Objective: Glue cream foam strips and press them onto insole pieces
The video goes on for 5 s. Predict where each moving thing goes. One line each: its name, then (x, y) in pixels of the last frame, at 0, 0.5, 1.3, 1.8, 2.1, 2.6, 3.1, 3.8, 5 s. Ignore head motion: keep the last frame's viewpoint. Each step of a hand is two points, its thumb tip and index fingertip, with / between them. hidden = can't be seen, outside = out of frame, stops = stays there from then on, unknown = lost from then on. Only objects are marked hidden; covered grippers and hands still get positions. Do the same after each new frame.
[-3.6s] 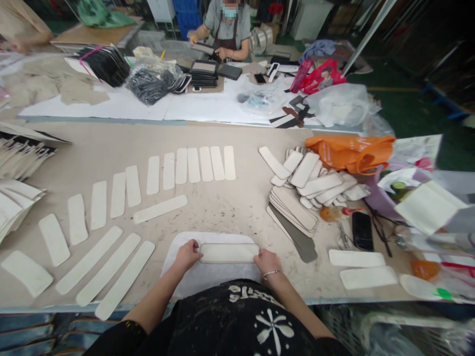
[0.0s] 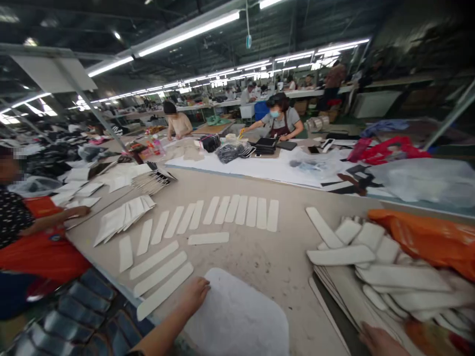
cream foam strip: (209, 238) (209, 238) (210, 237) (244, 286) (257, 303) (256, 312) (256, 315) (256, 315) (256, 319)
beige insole piece: (356, 305) (316, 307) (252, 312) (256, 316) (256, 316) (256, 316) (256, 316) hidden hidden
left hand: (209, 286)/(210, 285) (189, 249)/(187, 247) (191, 243)/(190, 246) (212, 275)/(211, 278) (220, 293)/(222, 295) (231, 287)/(227, 289) (230, 286)/(229, 291) (230, 296)/(230, 289) (224, 303)/(223, 297)

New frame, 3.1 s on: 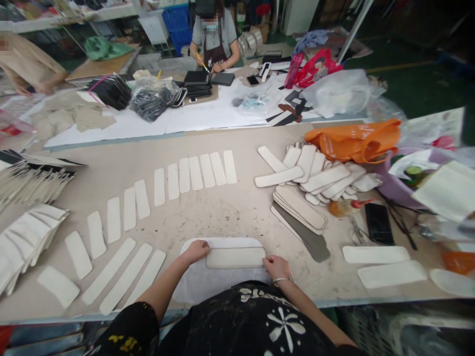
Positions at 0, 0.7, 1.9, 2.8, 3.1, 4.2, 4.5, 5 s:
left hand: (206, 251)/(206, 255) (209, 257)/(207, 252) (206, 265)/(203, 261) stops

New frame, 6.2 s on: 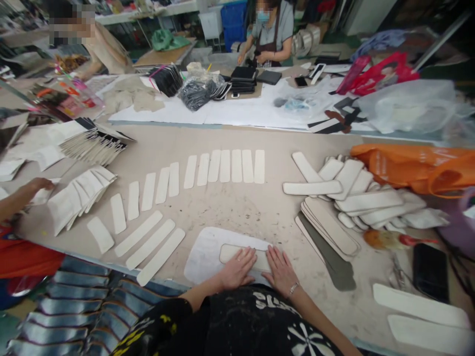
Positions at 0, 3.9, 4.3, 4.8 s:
cream foam strip: (249, 258) (361, 195) stops
cream foam strip: (260, 166) (283, 235) (265, 257) (258, 254)
left hand: (250, 280)/(253, 258) (259, 226)/(253, 230) (238, 251)/(232, 255) (229, 247)/(230, 251)
right hand: (264, 273)/(265, 252) (309, 224)/(305, 219) (297, 260)/(291, 259) (290, 258)/(292, 259)

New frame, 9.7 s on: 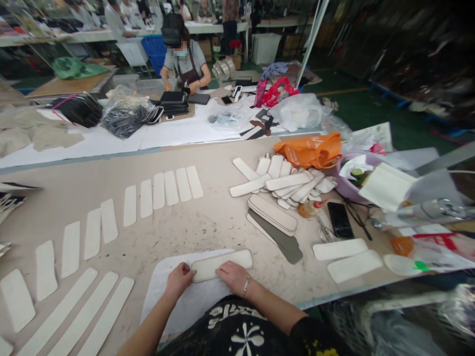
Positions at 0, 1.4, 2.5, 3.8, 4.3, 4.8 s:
cream foam strip: (221, 264) (228, 265) (221, 263) (303, 179) stops
beige insole piece: hidden hidden hidden (267, 202) (260, 208) (254, 214)
left hand: (193, 270)/(189, 273) (208, 289)/(208, 265) (205, 282)/(207, 265) (200, 200)/(196, 200) (202, 200)/(200, 198) (191, 184)/(193, 185)
right hand: (219, 279)/(215, 275) (242, 275)/(242, 254) (239, 267)/(239, 245) (281, 228)/(277, 225) unknown

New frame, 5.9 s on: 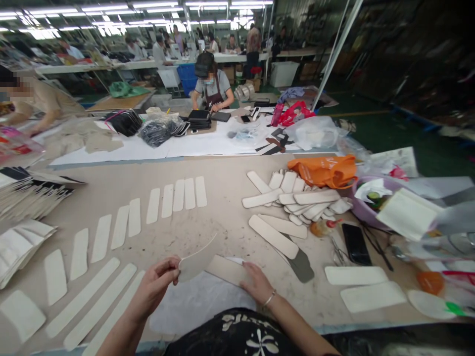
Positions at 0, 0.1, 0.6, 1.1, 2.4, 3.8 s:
cream foam strip: (197, 261) (204, 267) (218, 281) (232, 269) stops
beige insole piece: (229, 271) (237, 275) (229, 265) (229, 265) hidden hidden
left hand: (180, 270)/(178, 277) (183, 276)/(180, 284) (191, 273)/(190, 277) (208, 257)/(204, 261) stops
right hand: (241, 286)/(241, 265) (243, 271)/(243, 258) (248, 276)/(251, 281) (257, 280)/(258, 290) stops

